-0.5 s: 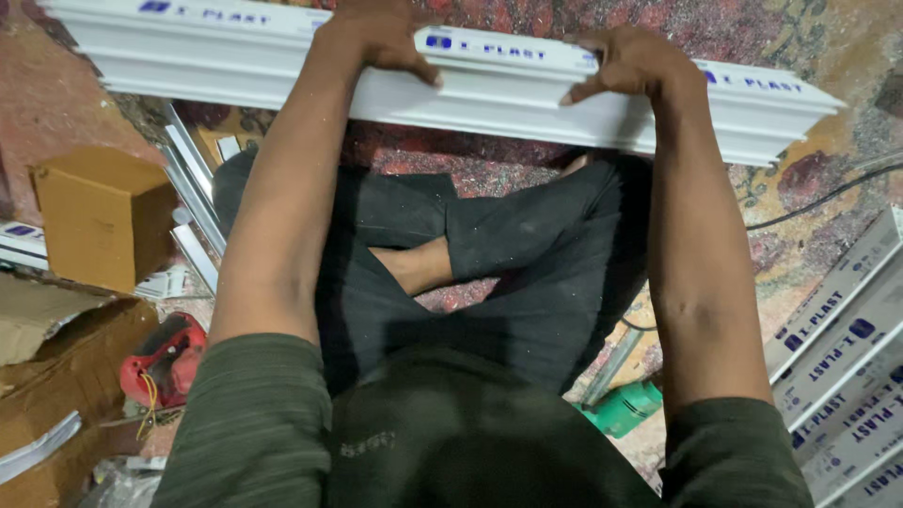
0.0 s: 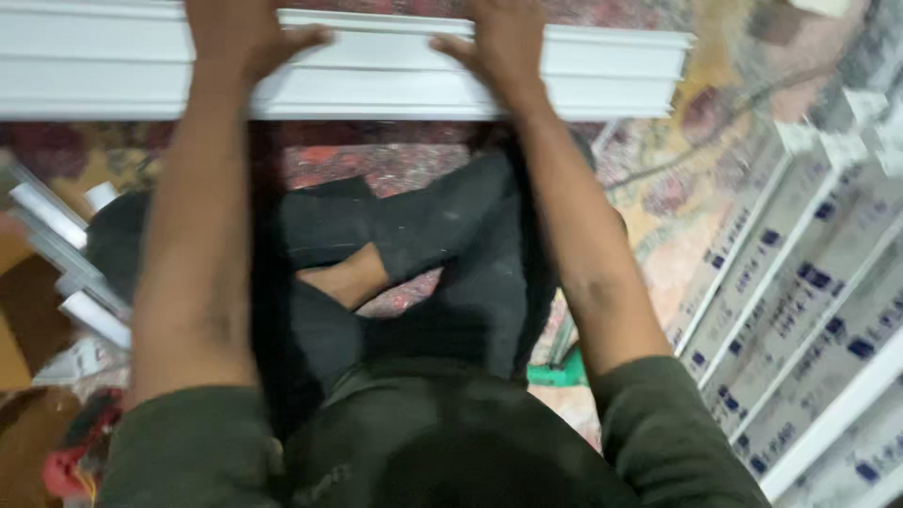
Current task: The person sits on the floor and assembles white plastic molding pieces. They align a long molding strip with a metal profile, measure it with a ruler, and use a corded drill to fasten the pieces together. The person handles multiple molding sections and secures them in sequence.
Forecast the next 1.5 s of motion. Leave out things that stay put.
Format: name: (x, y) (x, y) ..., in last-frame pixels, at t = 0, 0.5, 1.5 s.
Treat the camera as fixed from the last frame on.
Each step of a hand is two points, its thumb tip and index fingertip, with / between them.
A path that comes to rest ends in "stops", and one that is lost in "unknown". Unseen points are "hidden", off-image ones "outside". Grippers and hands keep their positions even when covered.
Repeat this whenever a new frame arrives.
long white plastic molding strip: (296, 71) (317, 55) (306, 64)
left hand: (325, 42)/(284, 8) (357, 107)/(302, 28) (352, 117)/(306, 31)
right hand: (436, 48)/(463, 15) (670, 76)/(697, 57) (653, 60)/(651, 42)

